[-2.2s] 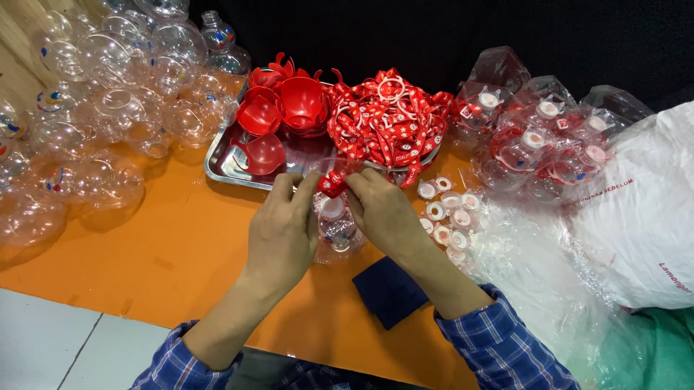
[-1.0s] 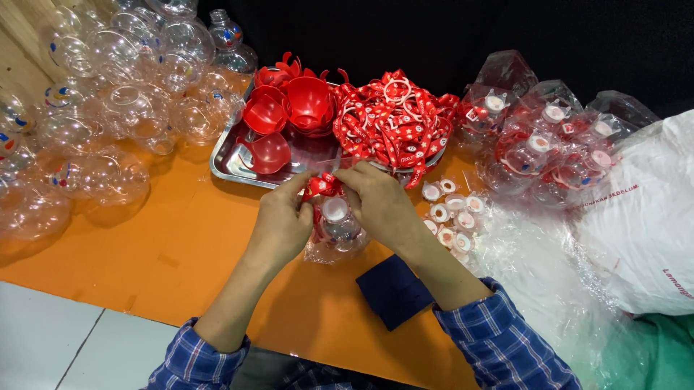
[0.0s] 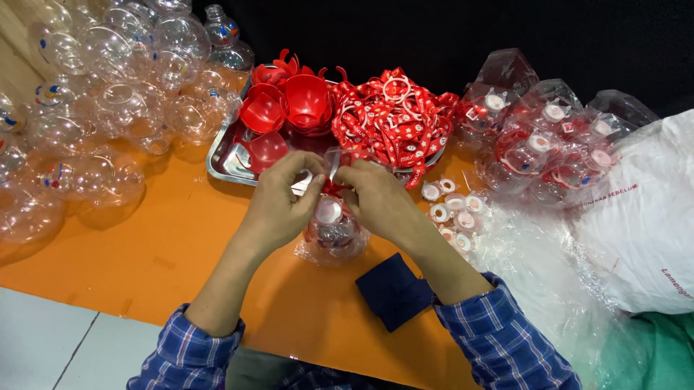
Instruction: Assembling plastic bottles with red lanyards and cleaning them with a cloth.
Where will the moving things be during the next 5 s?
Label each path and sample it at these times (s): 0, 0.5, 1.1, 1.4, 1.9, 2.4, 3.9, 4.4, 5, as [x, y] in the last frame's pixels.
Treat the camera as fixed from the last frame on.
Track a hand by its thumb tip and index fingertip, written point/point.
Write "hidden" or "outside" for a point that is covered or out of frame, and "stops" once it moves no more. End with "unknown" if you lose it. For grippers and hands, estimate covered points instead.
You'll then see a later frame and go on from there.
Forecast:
bagged bottle with red lanyard: [332, 223] [336, 224] [328, 232] [322, 233] [320, 235] [331, 221] [347, 223] [347, 222] [339, 221]
left hand: [324, 179]/[323, 178] [313, 192]/[307, 191] [312, 190]/[309, 190] [318, 195]/[316, 197] [315, 192]/[314, 196] [307, 194]/[306, 197] [305, 214]/[311, 204] [342, 251]/[338, 220] [314, 220]/[272, 150]
right hand: [345, 193]/[338, 187] [339, 191]/[334, 180] [319, 212]/[307, 195] [315, 250]/[326, 226] [310, 266]/[326, 236] [343, 224]/[335, 195] [399, 228]/[403, 200] [375, 245]/[375, 209] [366, 229]/[411, 156]

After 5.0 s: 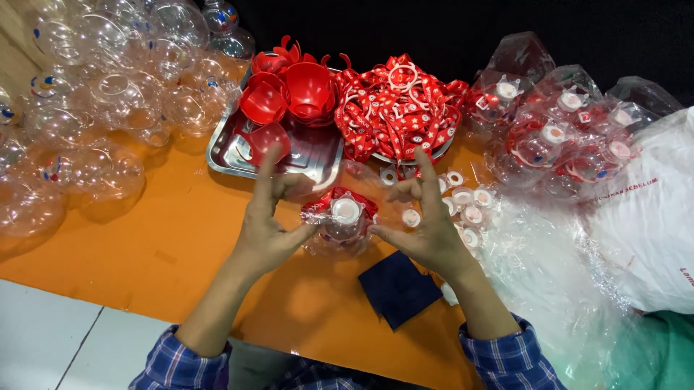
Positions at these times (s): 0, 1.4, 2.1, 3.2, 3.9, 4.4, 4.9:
bagged bottle with red lanyard: [342, 219] [357, 220] [510, 142] [485, 137] [485, 143] stops
left hand: [315, 218]/[271, 145] [340, 222]/[327, 189] [496, 149]/[506, 112] [482, 118]/[485, 115] [458, 115]/[449, 98] [360, 222]/[358, 223] [298, 239]/[291, 238]
right hand: [370, 227]/[417, 151] [366, 226]/[396, 195] [507, 166]/[546, 127] [487, 131]/[502, 130] [544, 144]/[566, 139] [367, 243]/[372, 227] [314, 233]/[318, 229]

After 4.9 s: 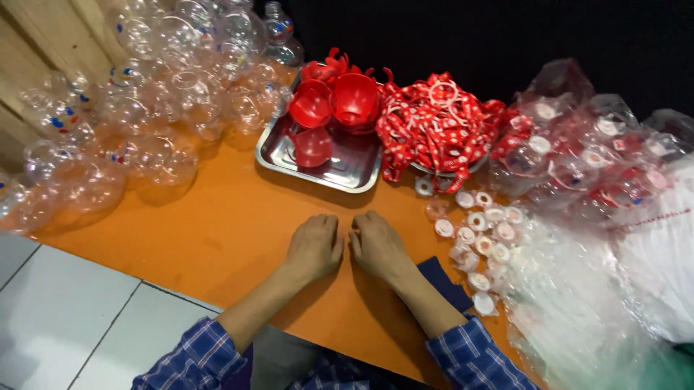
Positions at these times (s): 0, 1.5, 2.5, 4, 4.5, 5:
clear snowman-shaped bottle: [155, 164] [182, 180] [324, 218] [391, 215] [394, 206] [400, 214]
dark blue cloth: [442, 286] [442, 286] [442, 286] [447, 245] [417, 218] [451, 203]
left hand: [339, 237]/[332, 236] [180, 186]/[157, 178] [323, 240]/[274, 188] [420, 247]/[408, 221] [416, 227]/[417, 205] [414, 232]/[413, 215]
right hand: [354, 234]/[357, 230] [172, 151]/[195, 140] [341, 227]/[348, 192] [457, 253]/[450, 251] [425, 228]/[423, 195] [452, 216]/[451, 205]

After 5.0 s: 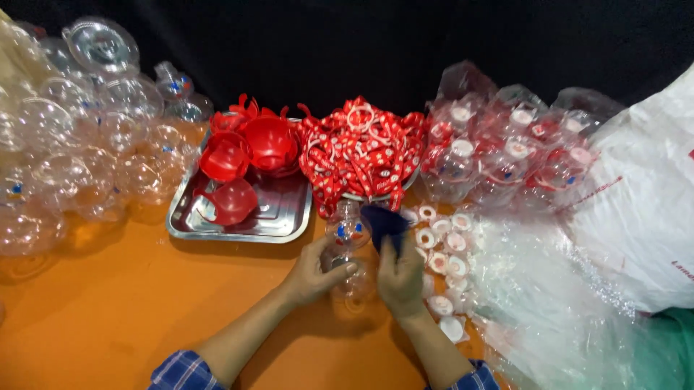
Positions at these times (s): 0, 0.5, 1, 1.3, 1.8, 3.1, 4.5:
clear snowman-shaped bottle: [348, 247] [352, 252] [338, 264] [346, 255] [339, 276] [343, 258] [335, 253]
dark blue cloth: [385, 226] [378, 221] [345, 235] [372, 233] [353, 242] [364, 237] [353, 224]
left hand: [354, 268]/[352, 248] [360, 280]/[359, 254] [349, 278]/[345, 264] [357, 277]/[355, 254] [347, 286]/[346, 273] [364, 284]/[344, 262] [354, 266]/[353, 244]
right hand: [390, 240]/[387, 228] [375, 246]/[357, 229] [351, 275]/[352, 231] [367, 255]/[370, 222] [343, 280]/[329, 257] [353, 272]/[357, 236] [353, 265]/[359, 226]

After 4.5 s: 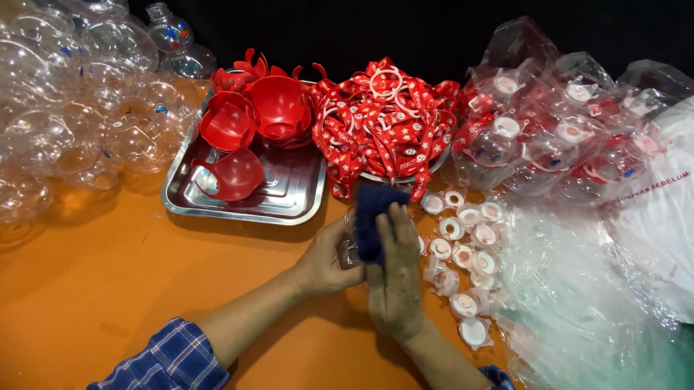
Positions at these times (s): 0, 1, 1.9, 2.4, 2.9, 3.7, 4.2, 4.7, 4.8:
clear snowman-shaped bottle: [351, 245] [360, 237] [364, 238] [369, 248] [369, 248] [366, 249] [362, 247] [354, 252] [355, 251]
dark blue cloth: [376, 217] [389, 215] [399, 235] [398, 240] [406, 224] [407, 232] [389, 244] [392, 239] [396, 233]
left hand: [372, 261]/[372, 236] [376, 268]/[371, 236] [376, 268]/[369, 236] [381, 282]/[374, 247] [388, 280]/[381, 245] [381, 283]/[374, 246] [382, 282]/[369, 240] [381, 267]/[367, 217] [373, 270]/[358, 208]
right hand: [373, 262]/[382, 217] [384, 249]/[385, 214] [432, 226]/[412, 228] [414, 223]/[410, 229] [398, 242]/[408, 206] [392, 238]/[395, 211] [384, 255]/[392, 210] [390, 251]/[388, 225] [395, 244]/[389, 228]

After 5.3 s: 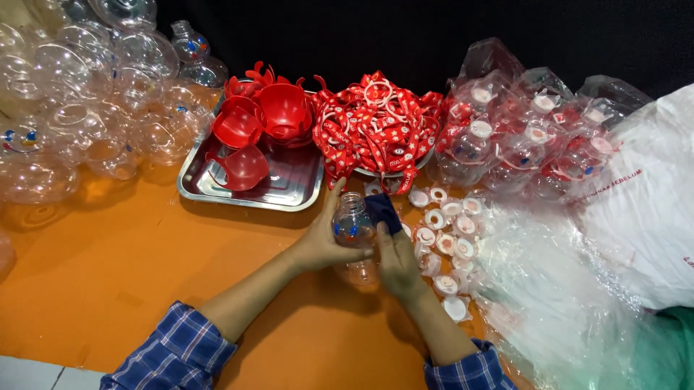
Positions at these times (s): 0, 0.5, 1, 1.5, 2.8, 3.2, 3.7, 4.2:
clear snowman-shaped bottle: [354, 234] [366, 226] [360, 225] [364, 237] [373, 242] [366, 221] stops
dark blue cloth: [382, 212] [396, 205] [385, 206] [372, 208] [404, 205] [371, 215] [392, 223] [394, 221]
left hand: [376, 263]/[349, 180] [378, 255]/[359, 177] [364, 249]/[354, 175] [375, 263]/[360, 184] [377, 275]/[373, 195] [377, 255]/[351, 173] [371, 248]/[350, 189] [364, 241]/[363, 205]
right hand: [381, 219]/[362, 209] [394, 221]/[379, 200] [386, 222]/[384, 188] [374, 230]/[370, 190] [412, 204]/[401, 208] [373, 236]/[361, 203] [399, 229]/[384, 230] [393, 229]/[383, 226]

